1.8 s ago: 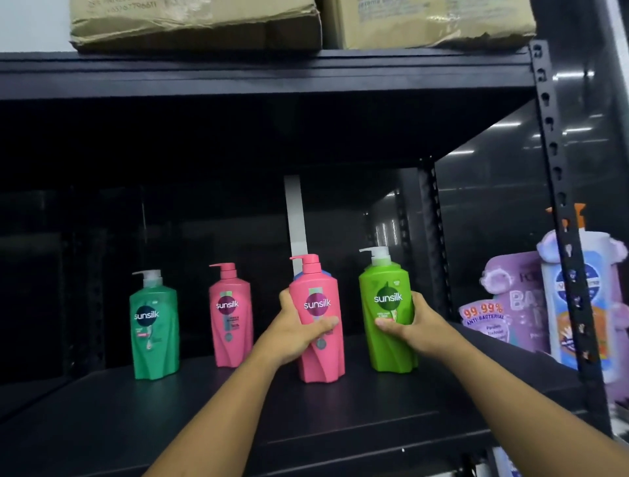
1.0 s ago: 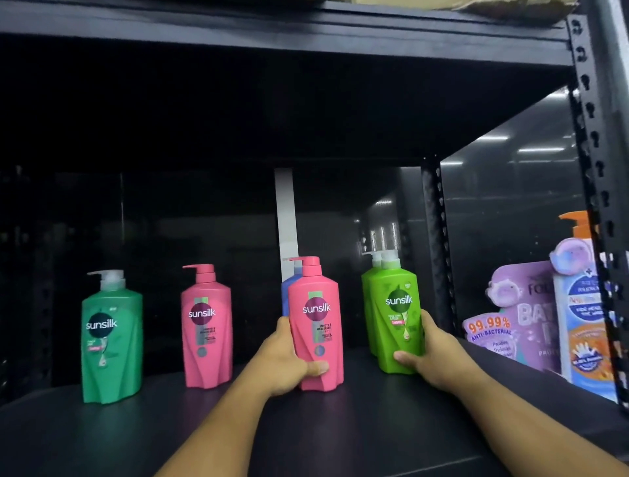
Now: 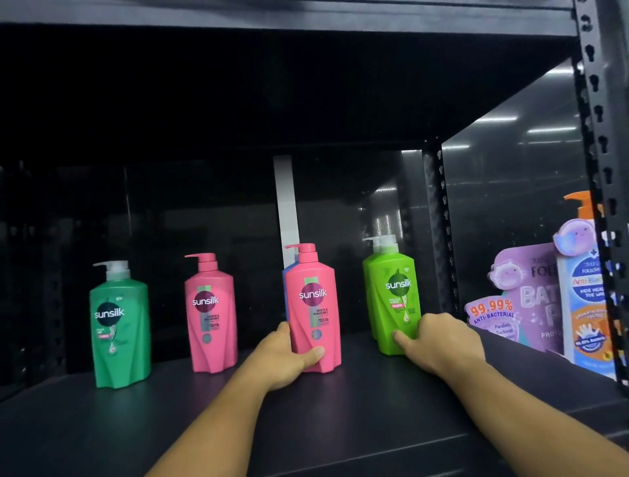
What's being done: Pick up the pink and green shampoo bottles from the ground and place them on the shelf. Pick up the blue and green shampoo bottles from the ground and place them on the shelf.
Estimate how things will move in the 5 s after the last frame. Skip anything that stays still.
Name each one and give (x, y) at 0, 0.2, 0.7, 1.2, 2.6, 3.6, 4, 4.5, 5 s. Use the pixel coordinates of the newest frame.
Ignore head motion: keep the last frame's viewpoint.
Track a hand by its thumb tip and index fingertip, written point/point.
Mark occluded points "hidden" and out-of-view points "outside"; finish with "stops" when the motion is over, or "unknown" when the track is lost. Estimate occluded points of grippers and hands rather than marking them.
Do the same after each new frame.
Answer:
left hand: (323, 354)/(304, 330) (319, 372)/(304, 350) (311, 455)/(310, 424) outside unknown
right hand: (396, 329)/(421, 339) (384, 350)/(407, 358) (356, 437)/(340, 407) unknown

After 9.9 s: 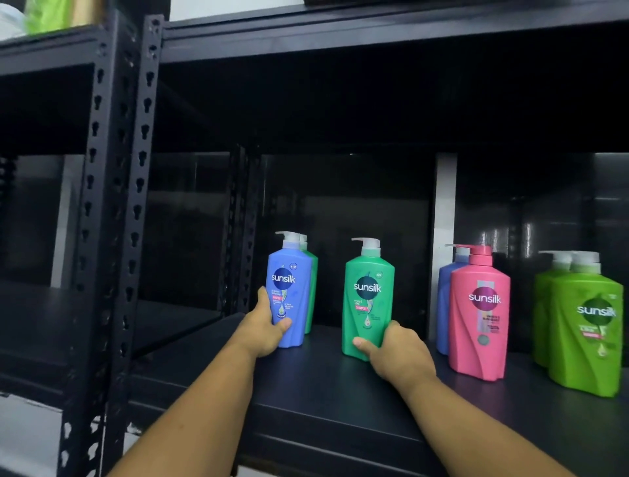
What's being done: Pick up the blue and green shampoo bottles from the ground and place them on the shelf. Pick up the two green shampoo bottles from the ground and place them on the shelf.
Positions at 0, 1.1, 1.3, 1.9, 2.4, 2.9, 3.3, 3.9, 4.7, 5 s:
left hand: (288, 322)/(271, 290) outside outside unknown
right hand: (355, 337)/(384, 337) outside outside unknown

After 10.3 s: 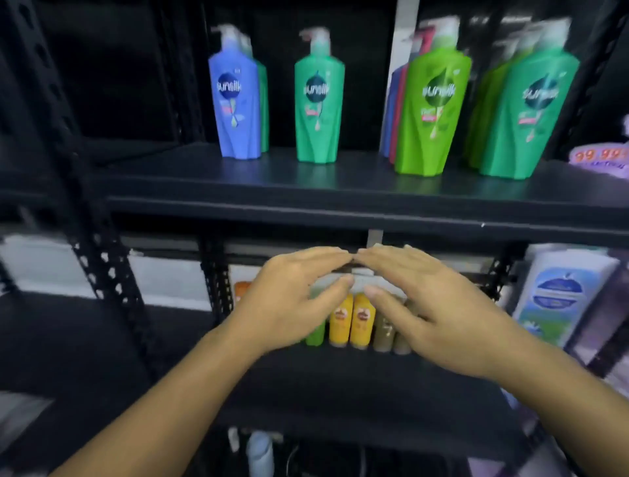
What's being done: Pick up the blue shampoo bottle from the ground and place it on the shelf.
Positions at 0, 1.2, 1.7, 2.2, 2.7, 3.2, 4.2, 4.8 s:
blue pump shampoo bottle: hidden outside outside outside outside outside (298, 101) (311, 116)
left hand: (347, 276)/(353, 255) outside outside outside outside outside (297, 128)/(286, 44) (310, 136)/(302, 98)
right hand: (369, 288)/(352, 254) outside outside outside outside outside/(252, 454) (298, 35)/(302, 15) (316, 149)/(312, 128)

